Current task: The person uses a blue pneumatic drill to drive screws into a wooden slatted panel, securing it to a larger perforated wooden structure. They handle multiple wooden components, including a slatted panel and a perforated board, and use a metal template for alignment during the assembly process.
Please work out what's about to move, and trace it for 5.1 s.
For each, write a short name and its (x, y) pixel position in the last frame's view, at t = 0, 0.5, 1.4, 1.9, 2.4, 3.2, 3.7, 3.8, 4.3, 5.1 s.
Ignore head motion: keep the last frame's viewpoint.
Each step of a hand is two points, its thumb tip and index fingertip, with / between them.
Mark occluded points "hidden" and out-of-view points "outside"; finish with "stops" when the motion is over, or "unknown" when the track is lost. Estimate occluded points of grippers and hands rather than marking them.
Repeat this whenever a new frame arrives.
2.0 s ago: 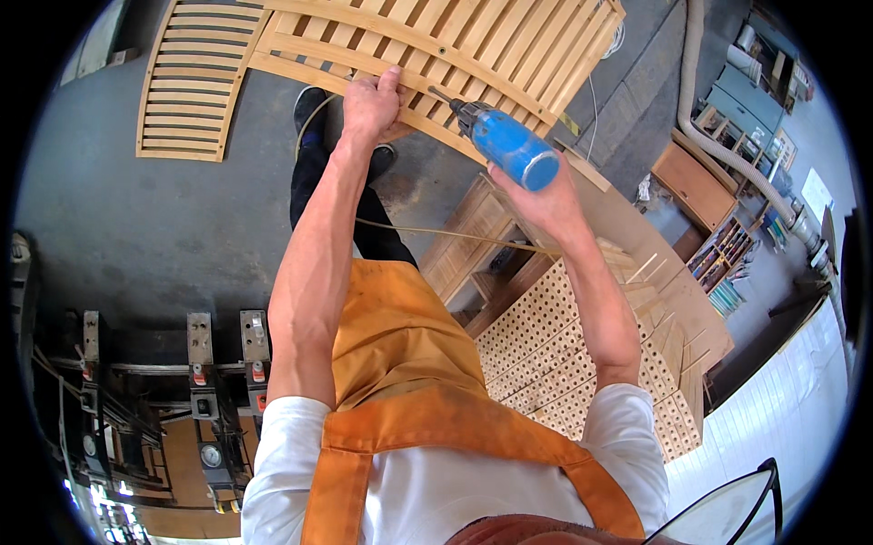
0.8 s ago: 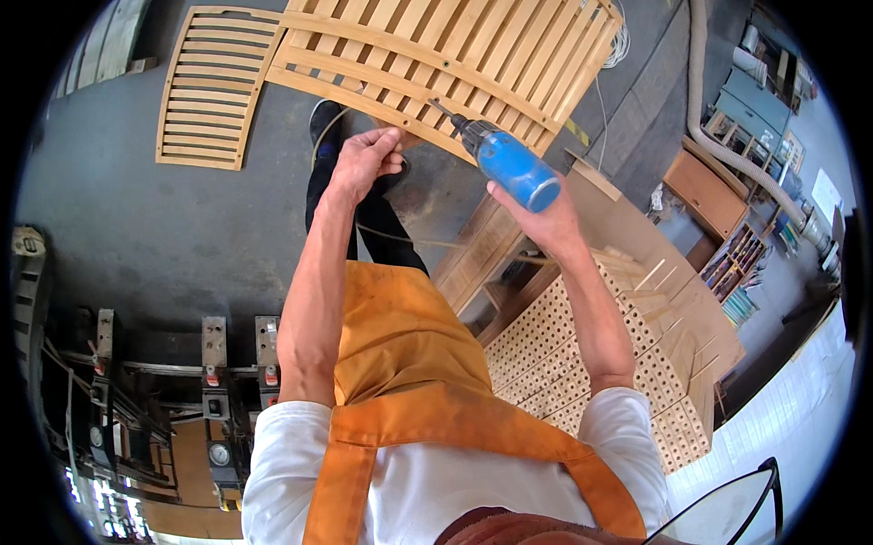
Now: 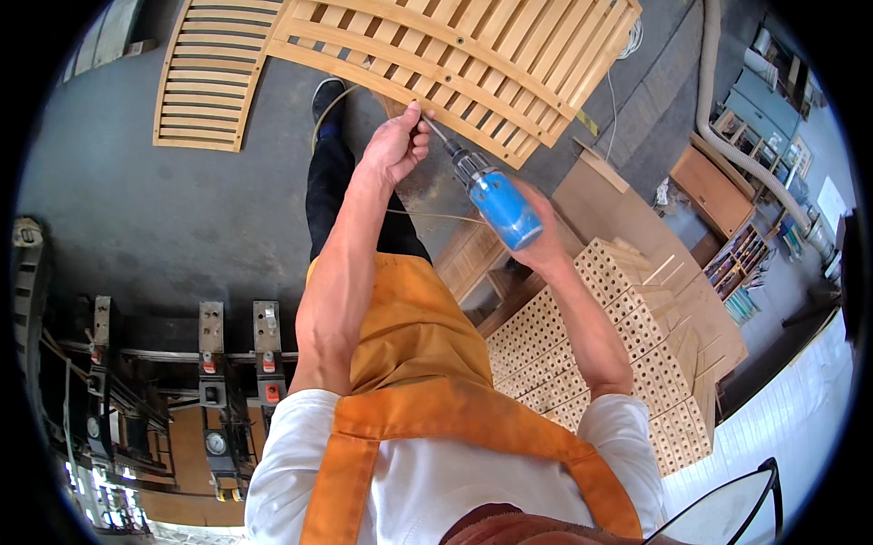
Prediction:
blue pneumatic drill: (498, 202) (478, 148) (469, 151) (475, 145) (531, 287) (521, 513) (496, 501) (489, 467) (461, 413) (602, 532)
left hand: (415, 104)/(431, 116) (378, 78)/(383, 95) (381, 79)/(386, 93) (378, 78)/(382, 91) (392, 150)/(391, 170) (402, 378)/(400, 366) (431, 431)/(427, 416) (436, 432)/(431, 416) (415, 405)/(405, 391) (389, 285)/(373, 284)
right hand: (486, 216)/(495, 185) (477, 177)/(491, 165) (478, 176)/(492, 155) (484, 174)/(489, 160) (483, 279)/(496, 263) (510, 496)/(526, 493) (489, 479)/(501, 475) (475, 447)/(487, 443) (443, 394)/(466, 391) (597, 502)/(606, 502)

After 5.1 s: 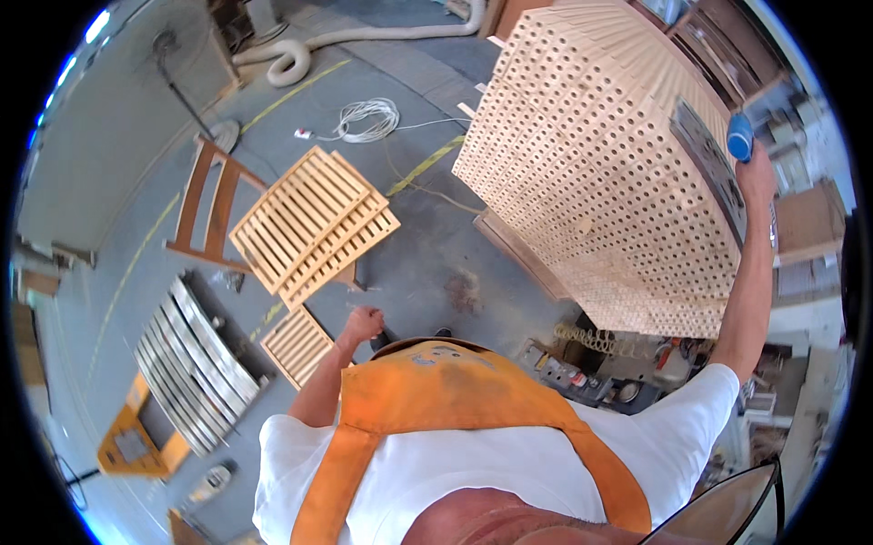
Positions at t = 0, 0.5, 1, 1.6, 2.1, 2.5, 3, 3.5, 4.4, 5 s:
blue pneumatic drill: (739, 139) (719, 147) stops
single slatted wooden panel: (297, 346) (297, 346) (297, 346) (297, 346) (314, 374) (296, 365) (270, 404) (312, 328) (293, 218) (286, 212)
stack of slatted wooden panels: (311, 223) (311, 223) (311, 223) (311, 223) (311, 223) (311, 223) (311, 223) (311, 223) (311, 223) (340, 256)
left hand: (378, 313)/(381, 321) (392, 349)/(396, 357) (398, 353)/(403, 358) (410, 428)/(405, 434) (398, 435)/(392, 441) (396, 433)/(392, 441) (396, 474)/(404, 480) (257, 411)/(258, 407) (262, 267)/(270, 283) (273, 292)/(289, 297)
right hand: (745, 152)/(749, 137) (722, 154)/(725, 141) (756, 148)/(769, 144) (393, 363)/(395, 353) (350, 360)/(351, 349) (338, 376)/(339, 373) (338, 409)/(335, 407) (326, 271)/(320, 272) (398, 227)/(404, 218) (354, 181)/(362, 193)

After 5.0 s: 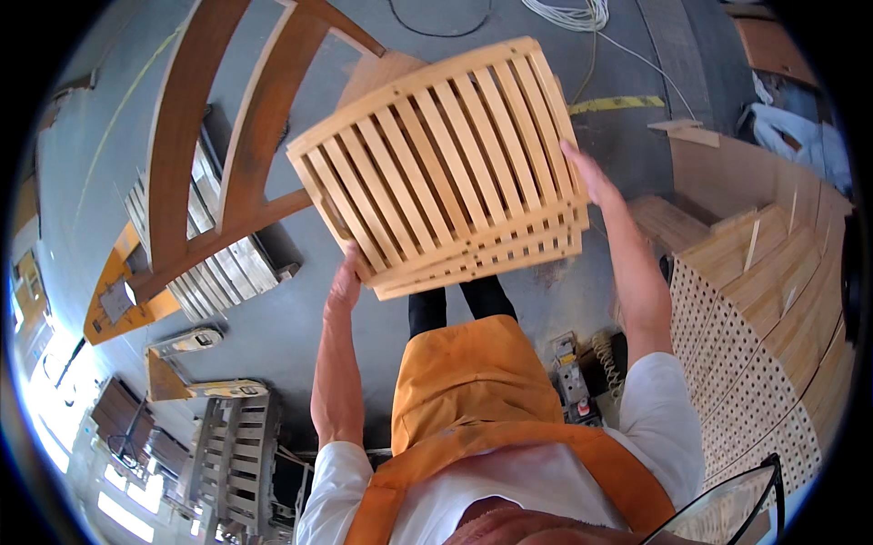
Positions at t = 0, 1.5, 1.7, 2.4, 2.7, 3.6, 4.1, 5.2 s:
single slatted wooden panel: (436, 161) (454, 189) (456, 260) (487, 362) (491, 358) outside hidden hidden
stack of slatted wooden panels: (484, 256) (448, 151) (447, 162) (472, 351) (476, 349) outside hidden hidden
left hand: (349, 244)/(369, 241) (319, 255)/(308, 235) (310, 308)/(293, 276) (307, 321)/(344, 284) (332, 320)/(357, 300) unknown
right hand: (566, 141)/(555, 147) (647, 106)/(625, 91) (645, 139)/(618, 132) (629, 346)/(607, 324) (604, 364)/(586, 347) unknown

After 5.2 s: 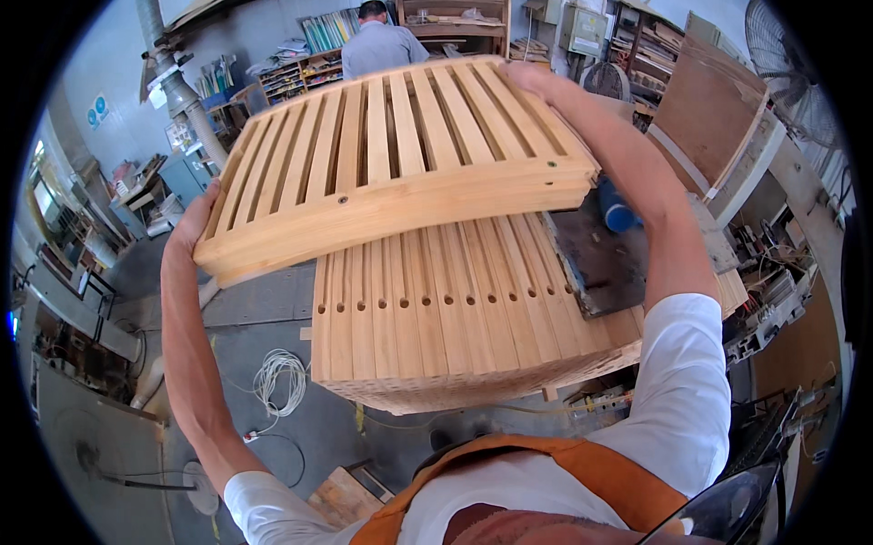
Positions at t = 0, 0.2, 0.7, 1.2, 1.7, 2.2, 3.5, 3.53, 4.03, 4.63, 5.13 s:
blue pneumatic drill: (615, 208) (615, 208) (615, 208) (615, 208) (624, 202) (696, 185) (680, 218) (681, 219) (695, 222) stops
single slatted wooden panel: (389, 136) (381, 119) (400, 121) (439, 121) stops
stack of slatted wooden panels: (396, 218) (385, 197) (414, 190) (430, 178) (430, 178) (446, 172) (565, 254) stops
handful of small metal screws: hidden hidden hidden (618, 244) (618, 244) (618, 244) (618, 244) (618, 244) (618, 244) (574, 203) (599, 262)
left hand: (221, 179)/(245, 190) (226, 154)/(248, 162) (280, 129)/(295, 145) (229, 153)/(248, 169) (207, 365)/(218, 370) (465, 183)/(448, 177) (602, 200)/(582, 192) (602, 202)/(582, 193) (605, 199)/(583, 199) (558, 149)/(565, 162) (602, 262)/(582, 251)
right hand: (497, 69)/(497, 82) (499, 49)/(499, 60) (526, 76)/(530, 91) (570, 69)/(583, 64) (658, 238)/(649, 196) (716, 238)/(730, 197) (695, 238)/(698, 214) (683, 235)/(685, 213) (615, 192)/(609, 185) (616, 182)/(614, 177) (605, 194)/(601, 190)

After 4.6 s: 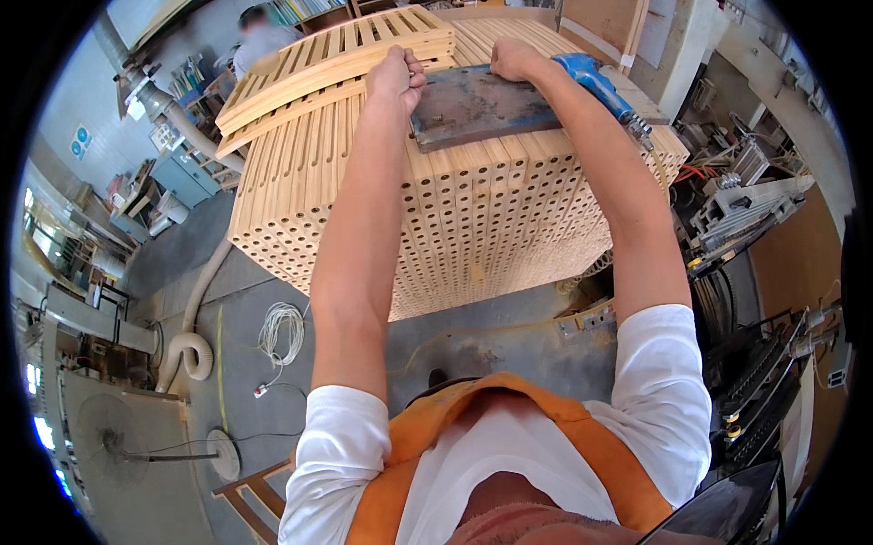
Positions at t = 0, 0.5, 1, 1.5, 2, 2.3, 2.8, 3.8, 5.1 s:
handful of small metal screws: (411, 75) (404, 98) (393, 138) (480, 343) (514, 427) (486, 410) (444, 381) (409, 382) (472, 400)
left hand: (407, 45)/(416, 52) (458, 117)/(441, 115) (388, 104)/(402, 121) (503, 366)/(511, 382) (520, 398)/(531, 409) (497, 386)/(509, 393) (435, 364)/(445, 366) (400, 370)/(401, 370) (474, 384)/(484, 381)
right hand: (501, 65)/(502, 63) (480, 74)/(480, 73) (471, 74)/(463, 69) (491, 404)/(484, 395) (512, 429)/(505, 412) (476, 426)/(463, 411) (478, 470)/(470, 468) (440, 483)/(439, 478) (598, 89)/(602, 79)

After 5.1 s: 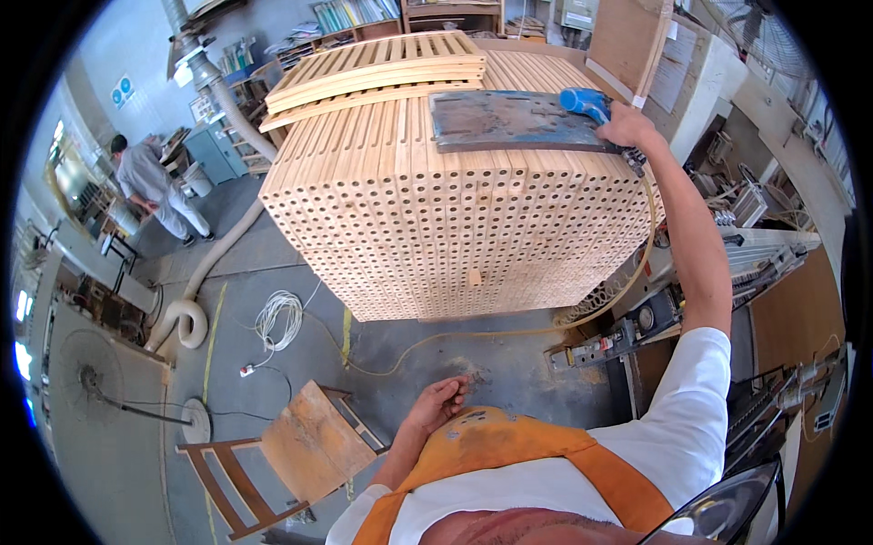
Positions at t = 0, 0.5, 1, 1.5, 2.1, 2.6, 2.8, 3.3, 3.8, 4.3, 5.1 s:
blue pneumatic drill: (589, 105) (631, 94) (594, 415) (573, 402) (536, 372) (530, 352) (529, 352) (530, 351) (528, 348) (528, 346) (524, 373)
handful of small metal screws: (453, 396) (450, 396) (472, 368) (494, 337) (509, 296) (499, 283) (498, 284) (489, 317) (468, 338) (470, 336) (502, 304)
left hand: (457, 380)/(468, 380) (451, 384)/(459, 386) (493, 324)/(500, 334) (510, 315)/(514, 325) (527, 285)/(530, 294) (513, 266)/(519, 272) (512, 266)/(517, 272) (501, 306)/(505, 313) (482, 330)/(487, 337) (485, 328)/(489, 337) (516, 286)/(519, 294)
right hand: (611, 123)/(617, 115) (641, 130)/(662, 115) (569, 402)/(576, 390) (557, 407)/(553, 395) (519, 365)/(523, 357) (514, 344)/(513, 337) (513, 343)/(512, 338) (513, 340)/(512, 335) (511, 338)/(511, 333) (512, 336)/(512, 333) (510, 366)/(514, 359)

